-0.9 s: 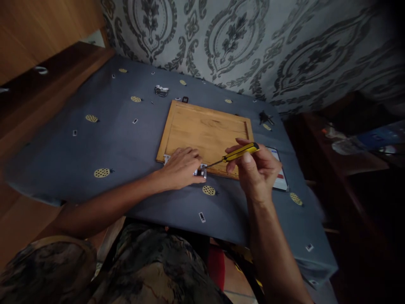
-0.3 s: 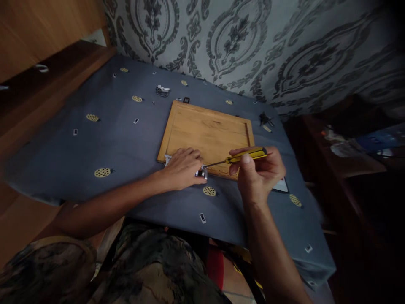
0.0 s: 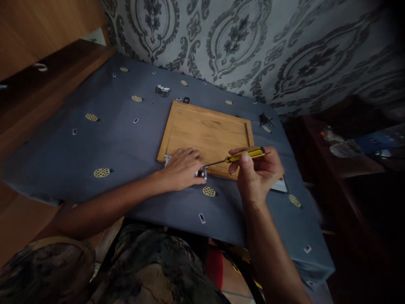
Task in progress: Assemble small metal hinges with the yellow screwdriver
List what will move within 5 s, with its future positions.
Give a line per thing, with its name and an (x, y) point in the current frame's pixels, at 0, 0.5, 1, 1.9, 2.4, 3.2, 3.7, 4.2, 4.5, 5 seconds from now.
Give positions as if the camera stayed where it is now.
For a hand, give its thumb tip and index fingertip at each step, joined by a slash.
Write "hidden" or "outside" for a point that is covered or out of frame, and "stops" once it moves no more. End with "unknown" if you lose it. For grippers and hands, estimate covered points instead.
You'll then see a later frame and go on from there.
right hand: (240, 153)/(248, 156) (232, 157)/(235, 152) (234, 160)/(229, 154) (226, 158)/(229, 156) (243, 154)/(249, 157) (228, 155)/(236, 157) (227, 156)/(229, 154) (226, 157)/(234, 156) (229, 157)/(231, 156) (228, 157)/(234, 152)

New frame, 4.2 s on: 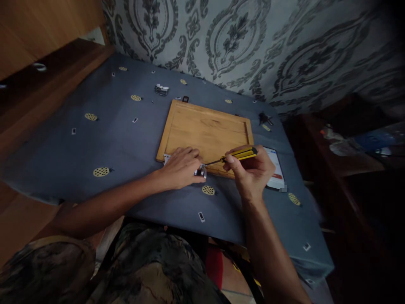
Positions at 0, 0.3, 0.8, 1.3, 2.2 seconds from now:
right hand: (225, 156)/(234, 155) (228, 155)/(230, 155) (228, 156)/(233, 150) (226, 155)/(230, 155) (233, 152)/(235, 153)

